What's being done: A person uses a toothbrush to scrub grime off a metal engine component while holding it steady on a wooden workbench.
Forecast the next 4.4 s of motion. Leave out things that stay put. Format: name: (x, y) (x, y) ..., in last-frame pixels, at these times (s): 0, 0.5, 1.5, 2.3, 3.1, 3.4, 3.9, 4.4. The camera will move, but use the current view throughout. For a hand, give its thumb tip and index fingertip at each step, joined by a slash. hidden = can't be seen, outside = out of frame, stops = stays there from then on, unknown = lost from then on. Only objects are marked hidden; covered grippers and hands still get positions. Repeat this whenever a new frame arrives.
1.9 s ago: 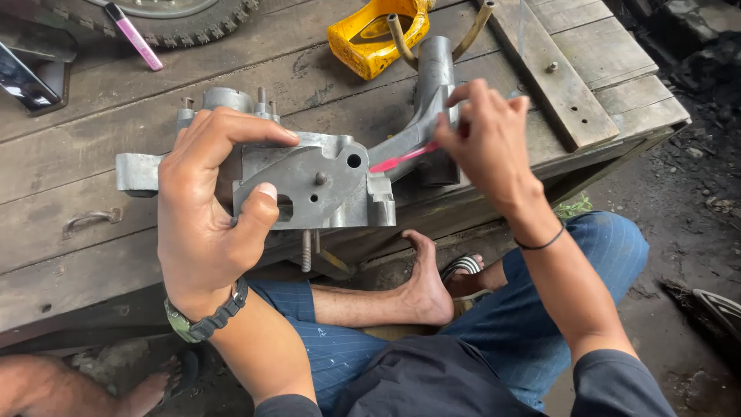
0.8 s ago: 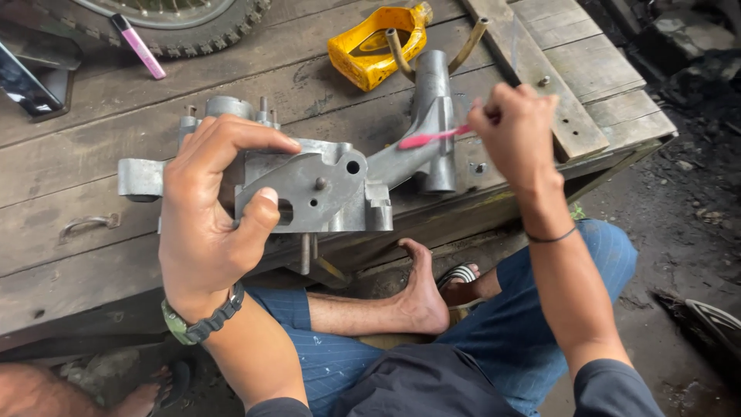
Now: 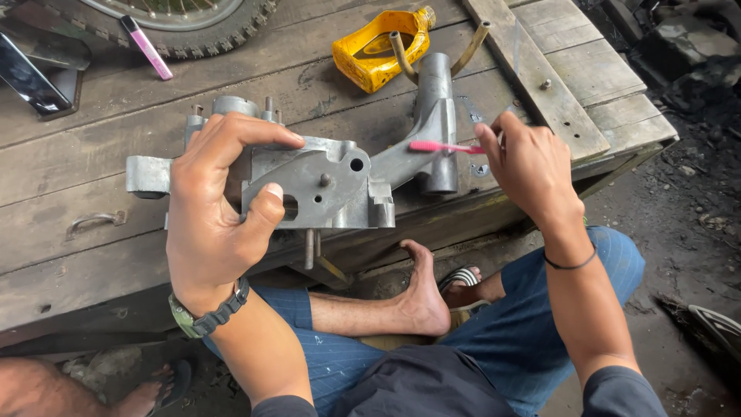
pink toothbrush: (459, 148) (403, 184) (398, 187) (431, 157) (432, 158) (444, 149) (411, 175) (403, 185)
right hand: (480, 130)/(499, 145) (449, 217)/(403, 181) (404, 246)/(401, 177) (464, 198)/(441, 148) (469, 204)/(440, 150) (476, 193)/(452, 143) (452, 220)/(420, 168) (405, 246)/(411, 178)

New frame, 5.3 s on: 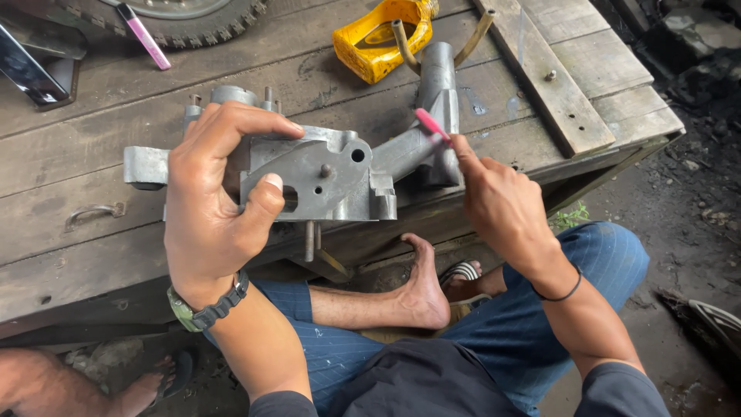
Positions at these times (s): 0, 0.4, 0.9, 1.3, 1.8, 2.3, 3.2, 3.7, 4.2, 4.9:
pink toothbrush: (448, 139) (458, 134) (425, 161) (414, 168) (400, 177) (438, 144) (432, 158) (404, 182) (429, 156) (411, 175)
right hand: (479, 186)/(456, 135) (485, 179)/(464, 129) (466, 204)/(431, 151) (457, 215)/(421, 161) (403, 240)/(406, 169) (475, 190)/(445, 136) (471, 196)/(438, 148) (414, 232)/(411, 172) (466, 197)/(433, 149) (456, 215)/(420, 169)

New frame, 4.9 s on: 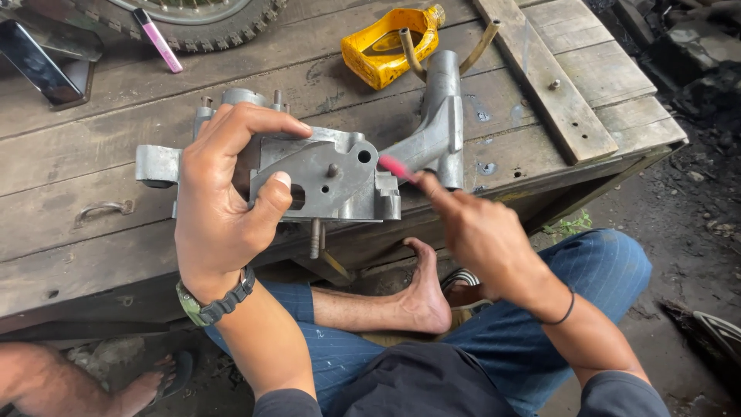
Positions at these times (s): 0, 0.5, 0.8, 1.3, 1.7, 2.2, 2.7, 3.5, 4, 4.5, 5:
pink toothbrush: (416, 180) (443, 150) (438, 153) (445, 150) (446, 148) (415, 177) (449, 147) (412, 183) (442, 160) (439, 155) (437, 156)
left hand: (289, 168)/(302, 140) (292, 170)/(303, 140) (291, 170)/(302, 139) (289, 169)/(301, 138) (291, 168)/(302, 138) (287, 169)/(299, 138) (286, 170)/(301, 139) (286, 170)/(299, 140) (202, 312)/(223, 299) (434, 286)/(414, 268) (463, 315)/(470, 291)
right hand: (459, 220)/(425, 174) (478, 194)/(449, 143) (471, 199)/(442, 152) (476, 189)/(452, 144) (483, 191)/(454, 141) (451, 224)/(419, 169) (479, 191)/(455, 141) (450, 221)/(419, 174) (480, 201)/(450, 153) (464, 186)/(443, 150) (463, 184)/(440, 152)

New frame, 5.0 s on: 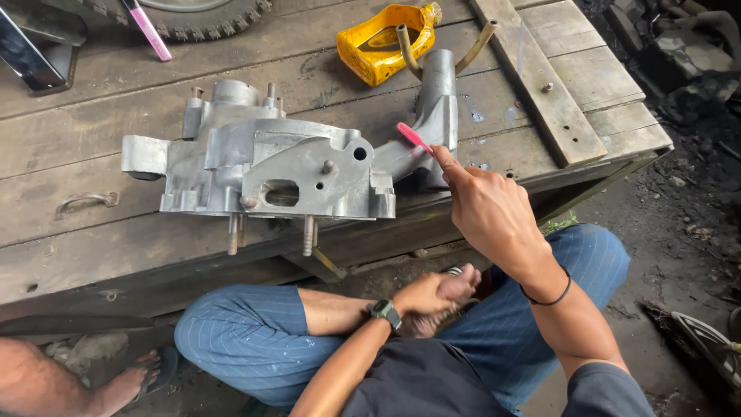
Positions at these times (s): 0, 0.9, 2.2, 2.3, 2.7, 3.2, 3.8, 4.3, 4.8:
pink toothbrush: (432, 152) (422, 155) (435, 163) (411, 188) (445, 154) (437, 162) (443, 160) (462, 143) (429, 182)
left hand: (454, 311)/(460, 288) (434, 311)/(432, 291) (450, 273)/(442, 282) (453, 278)/(444, 286) (467, 306)/(458, 310) (458, 294)/(455, 300) (450, 280)/(449, 287) (448, 295)/(441, 278) (307, 379)/(317, 369)
right hand: (457, 180)/(435, 148) (449, 186)/(427, 152) (461, 205)/(440, 166) (442, 224)/(418, 186) (472, 193)/(450, 156) (461, 195)/(439, 161) (463, 192)/(447, 160) (486, 180)/(466, 144) (462, 214)/(438, 180)

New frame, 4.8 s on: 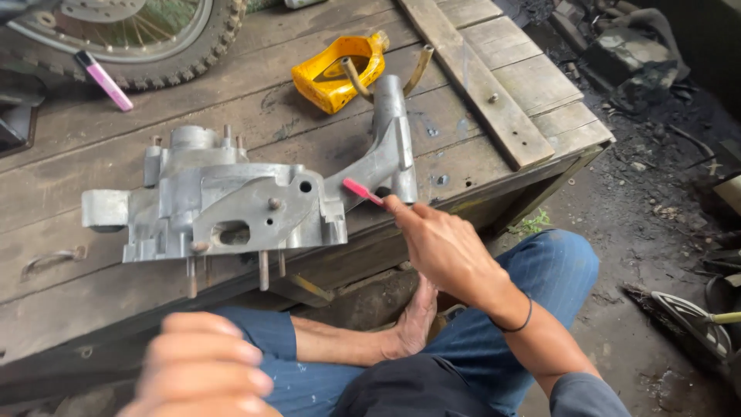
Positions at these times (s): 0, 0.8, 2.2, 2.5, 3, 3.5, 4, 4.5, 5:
pink toothbrush: (382, 203) (400, 186) (407, 176) (391, 196) (405, 177) (382, 205) (404, 180) (397, 191) (389, 197)
left hand: outside/(263, 406) (194, 215)/(228, 167) (187, 182)/(209, 178) (183, 181)/(208, 178) (185, 184)/(208, 180) stops
right hand: (416, 230)/(390, 200) (431, 216)/(405, 188) (428, 202)/(412, 170) (422, 227)/(393, 186) (438, 210)/(410, 177) (403, 231)/(387, 196) (419, 205)/(407, 177) (423, 216)/(402, 189) (417, 225)/(391, 192)

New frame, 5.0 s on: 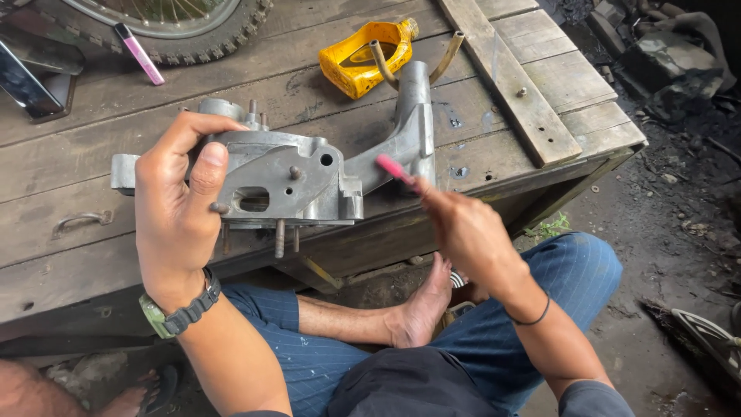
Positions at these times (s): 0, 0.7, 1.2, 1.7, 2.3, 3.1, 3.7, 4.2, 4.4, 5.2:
pink toothbrush: (412, 182) (397, 188) (429, 164) (442, 167) (427, 166) (433, 165) (392, 190) (415, 172) (394, 184) (390, 189)
right hand: (438, 212)/(414, 177) (423, 216)/(402, 184) (452, 194)/(435, 163) (451, 183)/(462, 168) (450, 196)/(435, 163) (449, 195)/(437, 159) (425, 228)/(399, 184) (438, 203)/(420, 166) (436, 227)/(403, 178) (427, 223)/(401, 179)

